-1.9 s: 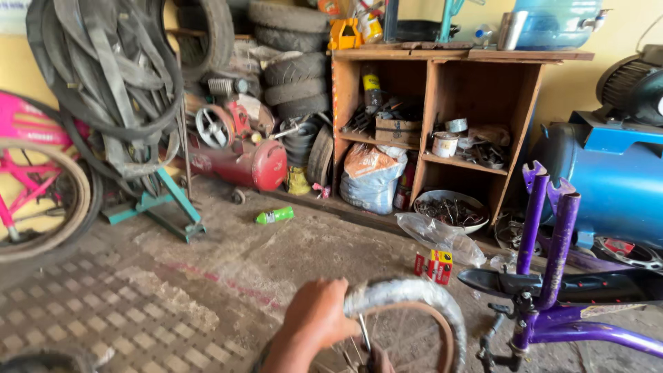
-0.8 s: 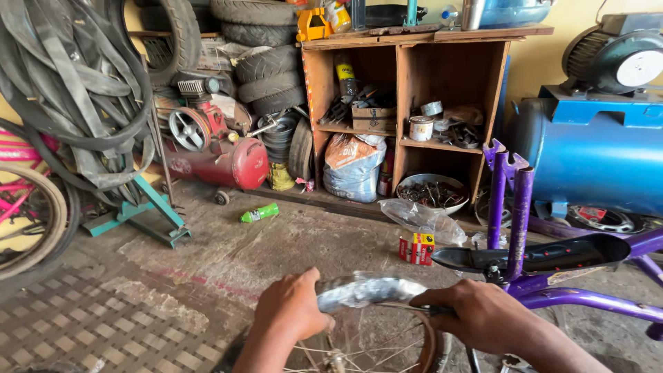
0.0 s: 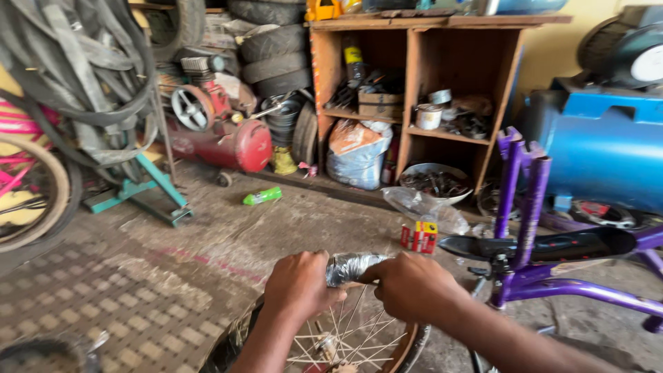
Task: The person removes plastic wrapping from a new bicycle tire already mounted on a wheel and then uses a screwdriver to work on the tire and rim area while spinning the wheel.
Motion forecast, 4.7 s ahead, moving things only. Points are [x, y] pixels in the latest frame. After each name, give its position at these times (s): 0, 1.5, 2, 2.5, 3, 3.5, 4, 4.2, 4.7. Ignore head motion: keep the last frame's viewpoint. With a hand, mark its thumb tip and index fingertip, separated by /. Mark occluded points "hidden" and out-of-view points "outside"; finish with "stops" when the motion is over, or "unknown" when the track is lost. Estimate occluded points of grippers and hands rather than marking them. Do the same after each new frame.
bicycle wheel with plastic-wrapped tire: [324, 337] [309, 340] [321, 335] [328, 331] [334, 332] [359, 327] [348, 326] [353, 327] [366, 335]
screwdriver: hidden hidden [394, 285] [402, 277] [414, 279] [415, 287] hidden hidden hidden
left hand: [343, 302]/[320, 282] [325, 291]/[312, 264] [336, 294]/[316, 271] [347, 286]/[326, 263] [355, 286]/[332, 267] [359, 282]/[358, 279] [374, 287]/[360, 260] [378, 294]/[367, 258] [394, 310]/[397, 258]
right hand: [381, 293]/[365, 285] [397, 287]/[398, 284] [409, 297]/[404, 281] [416, 285]/[412, 274] [427, 294]/[422, 273] [424, 289]/[420, 288] [410, 292]/[401, 292] [418, 295]/[411, 296] [441, 312]/[434, 309]

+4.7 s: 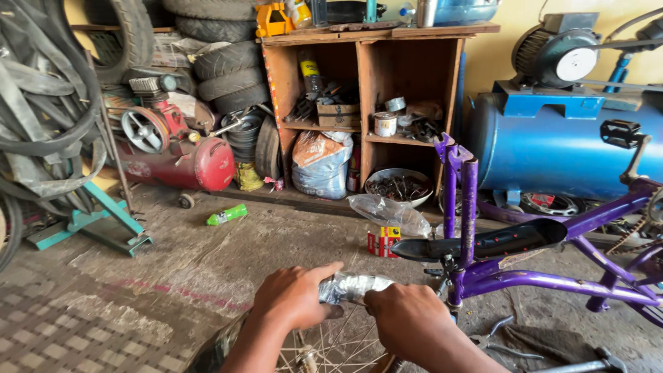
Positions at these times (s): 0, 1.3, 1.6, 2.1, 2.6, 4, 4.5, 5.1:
bicycle wheel with plastic-wrapped tire: [309, 345] [296, 352] [307, 349] [285, 350] [281, 332] [262, 350] [264, 339] [258, 366]
screwdriver: hidden [451, 350] outside hidden hidden hidden hidden hidden
left hand: [335, 316]/[338, 264] [285, 277]/[284, 255] [300, 324]/[300, 269] [295, 302]/[273, 277] [288, 287]/[257, 263] [262, 316]/[248, 287] [254, 290]/[246, 263] [257, 317]/[239, 281]
right hand: [380, 313]/[376, 310] [458, 349]/[457, 348] [375, 318]/[367, 293] [313, 299]/[320, 268] [298, 288]/[311, 251] [302, 306]/[298, 277] [284, 286]/[277, 261] [293, 314]/[296, 279]

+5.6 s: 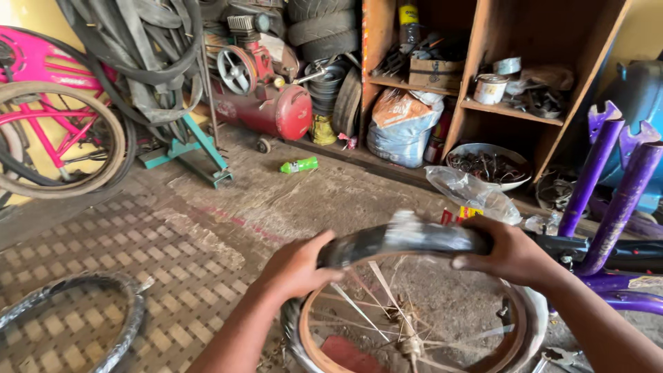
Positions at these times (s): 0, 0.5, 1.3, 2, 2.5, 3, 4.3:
bicycle wheel with plastic-wrapped tire: [409, 316] [408, 300] [424, 307] [385, 293] [414, 293] [402, 285] [395, 268]
left hand: [340, 279]/[333, 241] [398, 259]/[392, 219] [390, 275]/[378, 239] [378, 253]/[363, 217] [365, 269]/[355, 232] [383, 265]/[374, 220] [366, 241]/[350, 212]
right hand: [451, 268]/[461, 226] [411, 260]/[417, 222] [447, 253]/[445, 211] [404, 250]/[410, 219] [451, 246]/[457, 212] [409, 256]/[414, 224] [407, 230]/[411, 200]

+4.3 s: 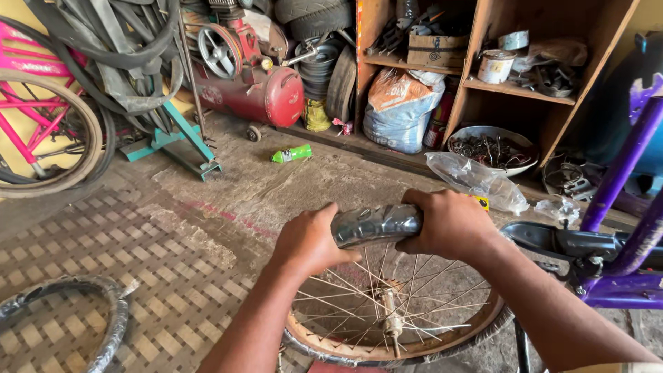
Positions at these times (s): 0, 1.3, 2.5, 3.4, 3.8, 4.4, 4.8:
bicycle wheel with plastic-wrapped tire: [388, 293] [382, 293] [372, 297] [348, 301] [381, 290] [368, 294] [381, 278]
left hand: [354, 260]/[334, 224] [360, 246]/[347, 210] [330, 266]/[307, 209] [314, 264]/[287, 218] [319, 268]/[303, 215] [349, 250]/[332, 220] [305, 284]/[299, 259]
right hand: [402, 248]/[406, 210] [408, 242]/[416, 199] [402, 199]/[403, 193] [392, 188]/[391, 218] [460, 190]/[458, 204] [390, 242]/[398, 195] [407, 237]/[422, 193]

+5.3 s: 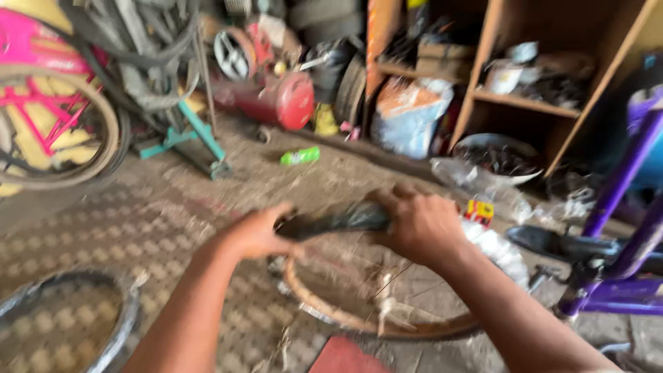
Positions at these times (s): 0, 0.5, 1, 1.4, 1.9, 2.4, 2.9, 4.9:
bicycle wheel with plastic-wrapped tire: [392, 278] [406, 297] outside outside outside stops
left hand: [305, 255]/[297, 209] [327, 255]/[324, 227] [437, 242]/[428, 216] [419, 266]/[405, 239] [379, 245]/[366, 221] [78, 372]/[64, 372] outside unknown
right hand: [365, 237]/[364, 187] [416, 272]/[406, 222] outside outside outside [113, 308]/[114, 264] outside [323, 216]/[341, 214]

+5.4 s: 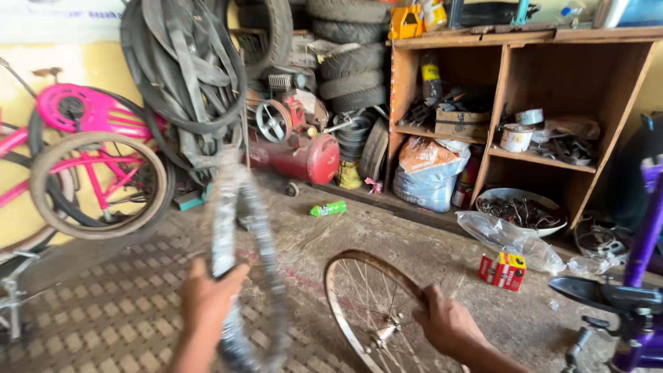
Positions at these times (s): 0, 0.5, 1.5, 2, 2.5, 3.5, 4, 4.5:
plastic-wrapped bicycle tire: [247, 269] [361, 313] [406, 330] [424, 325] [422, 323] [406, 314] [372, 331] [376, 352]
rusty spoked wheel rim: [392, 323] [459, 336] [446, 337] [448, 337] [438, 337] [415, 331] [375, 326] [373, 345]
left hand: [245, 269]/[224, 273] [357, 318]/[339, 307] [418, 332]/[397, 324] [443, 334]/[421, 326] [422, 360]/[382, 303] [398, 370]/[382, 314] outside/[357, 359] outside
right hand: [411, 303]/[425, 292] [481, 290]/[494, 289] [445, 274]/[450, 259] [451, 268]/[466, 253] [432, 278]/[449, 253] [441, 361]/[414, 299] outside/[390, 371] outside

